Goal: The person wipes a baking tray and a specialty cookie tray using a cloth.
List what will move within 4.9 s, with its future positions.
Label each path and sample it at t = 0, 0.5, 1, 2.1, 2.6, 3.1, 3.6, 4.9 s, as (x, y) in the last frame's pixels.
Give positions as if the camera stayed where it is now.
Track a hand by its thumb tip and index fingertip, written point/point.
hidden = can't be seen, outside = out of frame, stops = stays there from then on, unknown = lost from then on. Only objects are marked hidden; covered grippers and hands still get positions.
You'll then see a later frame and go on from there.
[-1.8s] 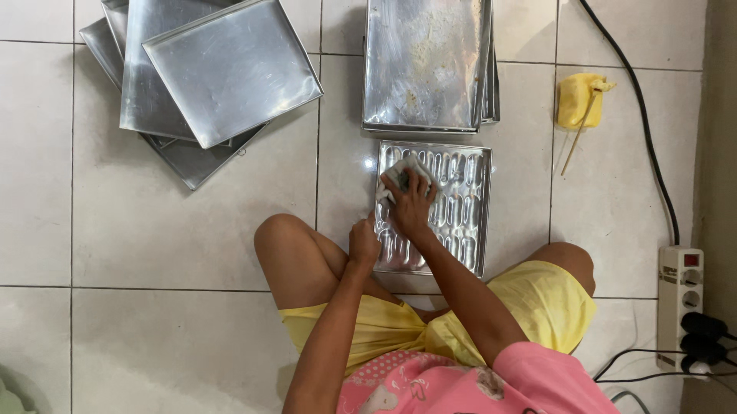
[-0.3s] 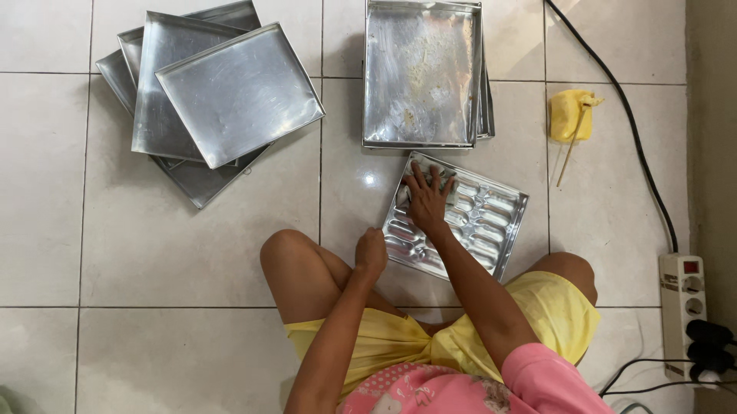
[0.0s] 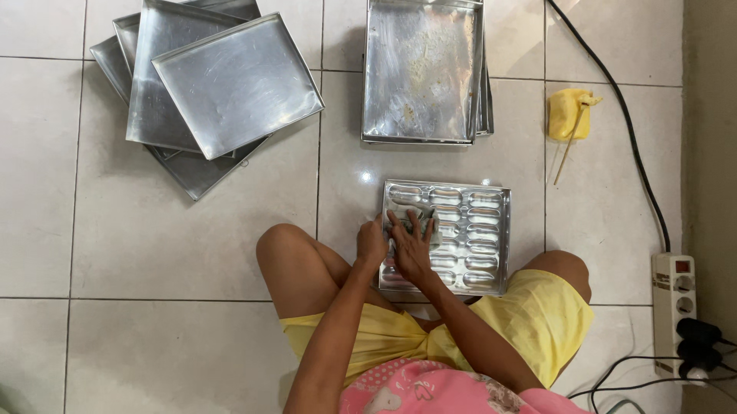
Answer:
grey wiping cloth: (412, 227) (410, 247) (418, 207) (474, 200) (402, 200) (478, 206) (475, 201) (443, 206)
right hand: (400, 231)/(385, 232) (403, 261)/(397, 243) (401, 224)/(401, 215) (454, 210)/(468, 188) (390, 210)/(387, 188) (455, 222)/(476, 201) (454, 208)/(473, 189) (431, 238)/(434, 217)

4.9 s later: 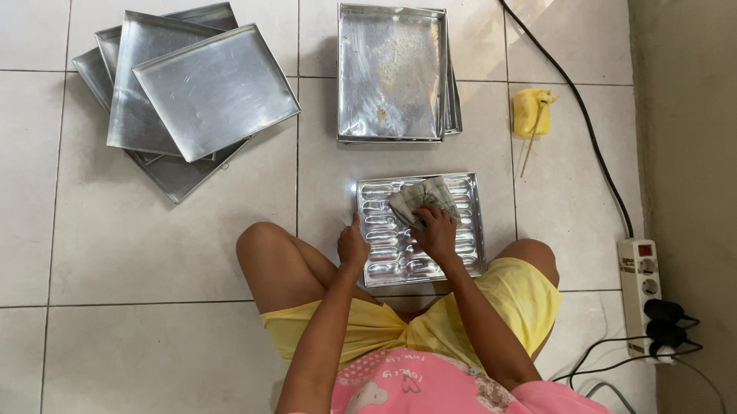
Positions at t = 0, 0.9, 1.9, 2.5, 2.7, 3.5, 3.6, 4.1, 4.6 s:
grey wiping cloth: (423, 202) (415, 214) (403, 227) (404, 212) (463, 203) (431, 209) (391, 222) (444, 238) (411, 248)
right hand: (412, 234)/(414, 213) (433, 224)/(421, 205) (408, 239)/(407, 229) (399, 225)/(393, 206) (459, 213)/(462, 191) (423, 222)/(435, 199) (383, 236)/(391, 212) (449, 248)/(449, 224) (417, 269)/(411, 237)

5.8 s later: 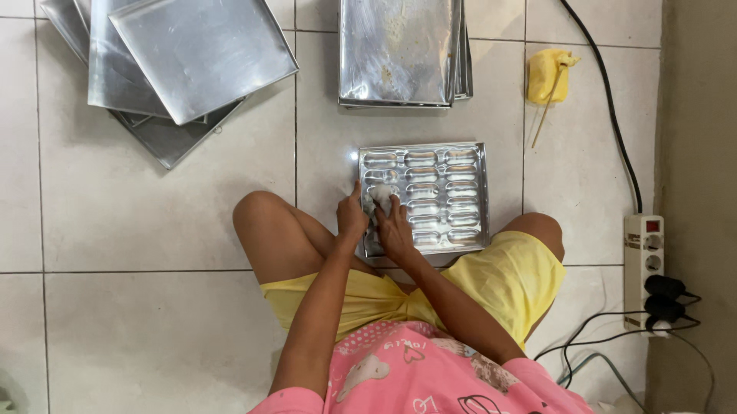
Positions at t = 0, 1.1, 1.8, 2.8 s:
grey wiping cloth: (380, 208) (369, 182) (377, 182) (408, 150)
left hand: (361, 212)/(357, 181) (366, 221)/(348, 181) (354, 190)/(351, 168) (362, 216)/(366, 197)
right hand: (379, 228)/(376, 208) (368, 200)/(364, 190) (383, 194)/(374, 175) (406, 156)/(415, 129)

